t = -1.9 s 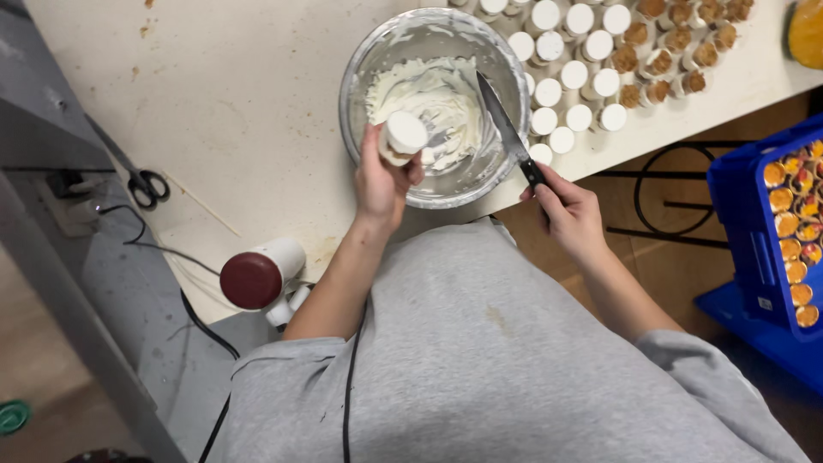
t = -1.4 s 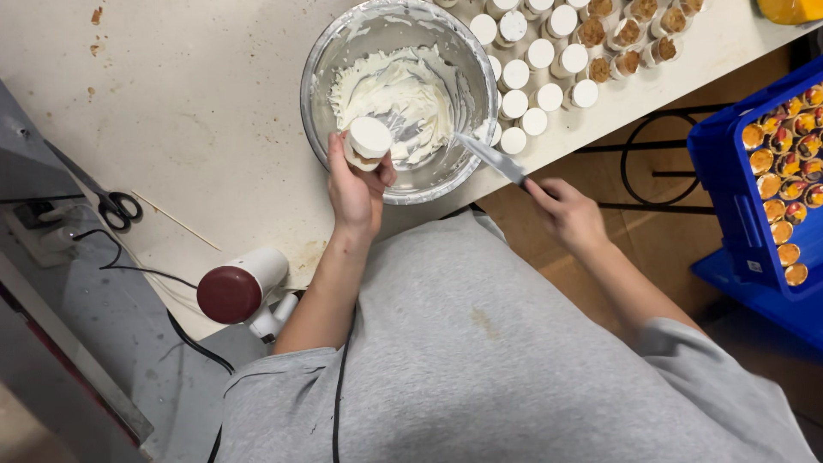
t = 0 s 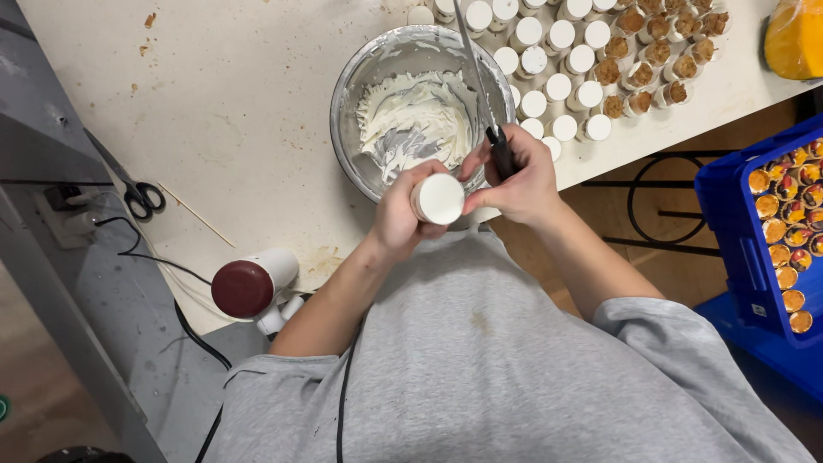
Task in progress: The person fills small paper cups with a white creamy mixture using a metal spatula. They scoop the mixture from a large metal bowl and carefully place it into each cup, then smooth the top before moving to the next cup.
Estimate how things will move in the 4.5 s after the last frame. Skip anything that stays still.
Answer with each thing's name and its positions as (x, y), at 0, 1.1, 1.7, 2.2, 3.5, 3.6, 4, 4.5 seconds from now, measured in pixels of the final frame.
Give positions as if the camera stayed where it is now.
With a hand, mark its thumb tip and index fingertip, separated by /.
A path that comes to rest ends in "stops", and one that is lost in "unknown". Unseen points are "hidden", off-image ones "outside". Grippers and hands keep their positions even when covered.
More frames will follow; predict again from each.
black-handled knife: (486, 103) (555, 69) (618, 99) (670, 117) (691, 92) (678, 79) (625, 77) (683, 124)
small layered dessert cup: (438, 199) (401, 198) (390, 197) (391, 193) (380, 154) (348, 165) (299, 168) (363, 130)
left hand: (422, 168)/(447, 184) (380, 186)/(405, 184) (366, 178)/(394, 178) (367, 172)/(394, 173) (389, 173)/(360, 138) (373, 175)/(340, 144) (320, 168)/(282, 161) (390, 143)/(338, 112)
right hand: (465, 211)/(483, 155) (513, 136)/(538, 135) (580, 147)/(571, 166) (604, 128)/(622, 141) (625, 135)/(637, 142) (612, 130)/(623, 137) (584, 131)/(579, 142) (633, 164)/(626, 174)

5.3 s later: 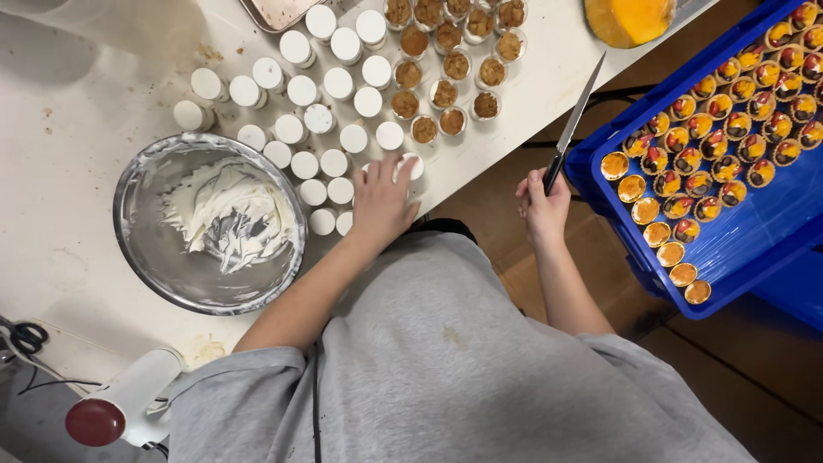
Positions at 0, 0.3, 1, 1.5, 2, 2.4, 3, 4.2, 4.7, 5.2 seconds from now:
black-handled knife: (571, 126) (575, 126) (452, 142) (331, 239) (302, 277) (271, 246) (271, 305) (263, 178) (192, 188) (187, 224)
small layered dessert cup: (423, 130) (426, 136) (302, 235) (176, 313) (164, 322) (170, 312) (183, 301) (154, 311) (155, 310) (159, 290)
large metal bowl: (210, 224) (210, 224) (210, 224) (210, 224) (210, 224) (210, 224) (210, 224) (244, 238) (226, 253) (194, 268)
left hand: (409, 202)/(412, 159) (422, 158)/(420, 122) (295, 255)/(283, 212) (187, 325)/(161, 295) (169, 338)/(144, 304) (181, 329)/(149, 297) (192, 324)/(167, 286) (121, 338)/(155, 290) (127, 334)/(153, 292) (130, 314)/(159, 276)
right hand: (533, 171)/(534, 180) (540, 169)/(540, 178) (475, 190)/(470, 203) (359, 255)/(359, 233) (300, 270)/(326, 266) (304, 270)/(304, 247) (334, 328)/(295, 317) (270, 177)/(287, 148) (185, 170)/(188, 140) (185, 205)/(186, 181)

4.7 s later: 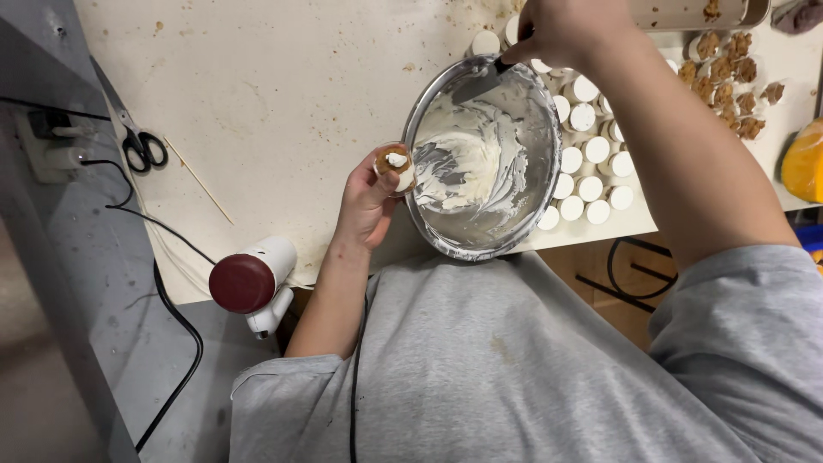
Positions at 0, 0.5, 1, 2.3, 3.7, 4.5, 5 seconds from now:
black-handled knife: (485, 81) (479, 110) (574, 154) (557, 186) (542, 212) (542, 174) (510, 188)
small layered dessert cup: (393, 167) (388, 151) (413, 158) (470, 159) (458, 167) (408, 150) (398, 157)
left hand: (392, 175)/(402, 149) (384, 156)/(395, 136) (441, 179)/(411, 138) (492, 192)/(475, 134) (480, 199)/(460, 138) (428, 178)/(407, 127) (419, 186)/(395, 134)
right hand: (510, 64)/(530, 42) (513, 94)/(521, 75) (630, 169)/(635, 159) (628, 229)/(617, 210) (612, 231)/(599, 212) (590, 207)/(585, 192) (539, 196)/(536, 187)

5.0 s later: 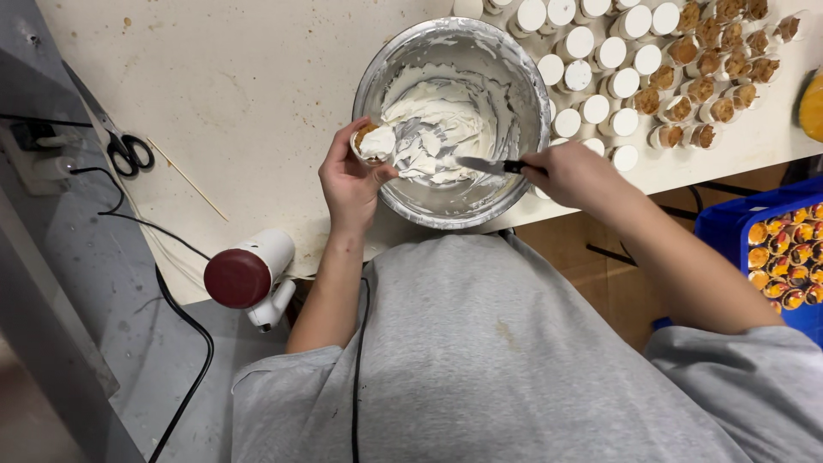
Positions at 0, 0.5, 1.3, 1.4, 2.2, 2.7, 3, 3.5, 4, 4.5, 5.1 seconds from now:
black-handled knife: (495, 166) (548, 170) (535, 170) (524, 172) (495, 169) (492, 174) (477, 179) (454, 183) (511, 185) (544, 180) (546, 195)
small layered dessert cup: (373, 143) (420, 149) (442, 143) (427, 139) (369, 153) (367, 153) (372, 152) (364, 151) (416, 158) (429, 153) (448, 170)
left hand: (395, 170)/(370, 119) (414, 173)/(409, 124) (398, 132)/(441, 118) (382, 128)/(425, 117) (316, 146)/(368, 133) (313, 146)/(366, 132) (320, 145)/(372, 132) (309, 145)/(358, 129) (363, 132)/(421, 133) (381, 118)/(443, 143) (408, 123)/(464, 164)
right hand: (525, 172)/(522, 163) (606, 207)/(598, 185) (600, 223)/(593, 202) (595, 218)/(586, 191) (531, 176)/(526, 164) (528, 182)/(516, 170) (511, 183)/(501, 176) (497, 185)/(485, 178) (563, 224)/(561, 204) (619, 228)/(604, 211) (629, 221)/(612, 210)

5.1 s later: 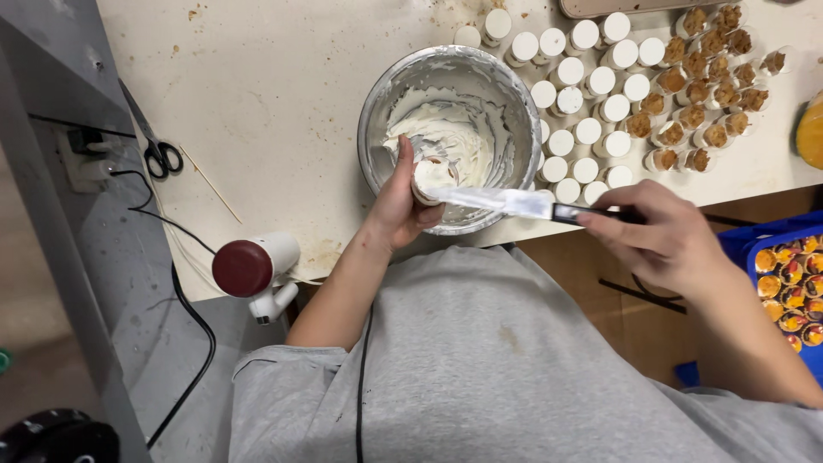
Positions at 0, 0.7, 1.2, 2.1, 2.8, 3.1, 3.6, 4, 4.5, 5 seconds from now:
black-handled knife: (525, 205) (553, 181) (555, 171) (503, 127) (457, 71) (432, 56) (387, 88) (500, 69) (562, 127) (555, 127)
small layered dessert cup: (435, 180) (460, 186) (452, 170) (355, 186) (356, 197) (368, 202) (363, 212) (381, 182) (461, 139) (469, 141)
left hand: (399, 137)/(450, 175) (416, 148)/(473, 170) (403, 155)/(445, 157) (311, 200)/(368, 179) (313, 210)/(362, 189) (325, 214)/(369, 194) (321, 227)/(360, 204) (341, 193)/(373, 176) (415, 131)/(453, 122) (420, 130)/(459, 117)
right hand: (604, 230)/(585, 217) (633, 209)/(615, 196) (629, 199)/(614, 184) (520, 137)/(516, 127) (471, 60)/(479, 39) (434, 30)/(441, 7) (386, 68)/(382, 47) (538, 38)/(538, 21) (633, 128)/(632, 108) (639, 146)/(640, 130)

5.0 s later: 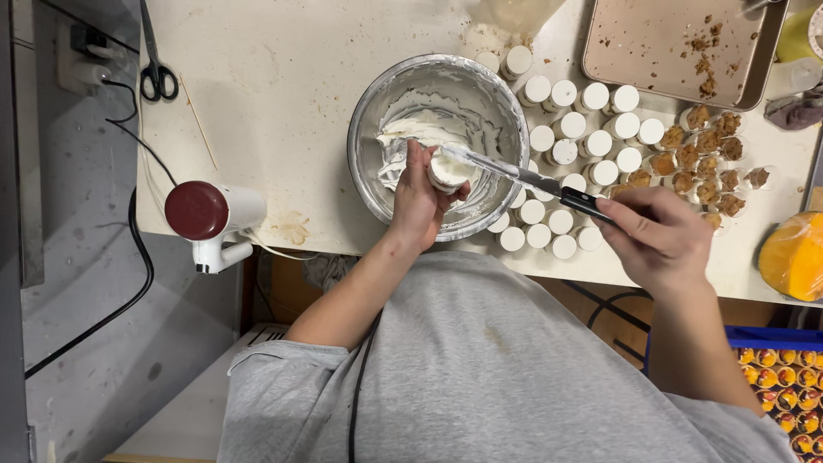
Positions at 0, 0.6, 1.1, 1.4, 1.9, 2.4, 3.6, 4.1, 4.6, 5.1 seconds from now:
black-handled knife: (530, 177) (548, 192) (500, 199) (508, 219) (483, 204) (498, 162) (415, 190) (448, 172) (464, 180) (468, 226)
small layered dessert cup: (450, 168) (437, 162) (439, 172) (430, 173) (427, 190) (399, 153) (402, 137) (424, 155) (412, 154) (411, 150)
left hand: (406, 144)/(447, 145) (396, 139)/(444, 149) (392, 148)/(437, 153) (385, 149)/(433, 161) (384, 138)/(450, 176) (355, 139)/(394, 138) (365, 134)/(390, 123) (380, 112)/(433, 146) (371, 100)/(423, 146) (369, 104)/(426, 136)
right hand: (599, 216)/(602, 201) (614, 226)/(615, 217) (557, 237)/(556, 218) (555, 253)/(552, 228) (538, 236)/(533, 232) (528, 234)/(530, 202) (464, 260)/(457, 228) (486, 243)/(485, 217) (504, 242)/(502, 214) (493, 262)/(489, 232)

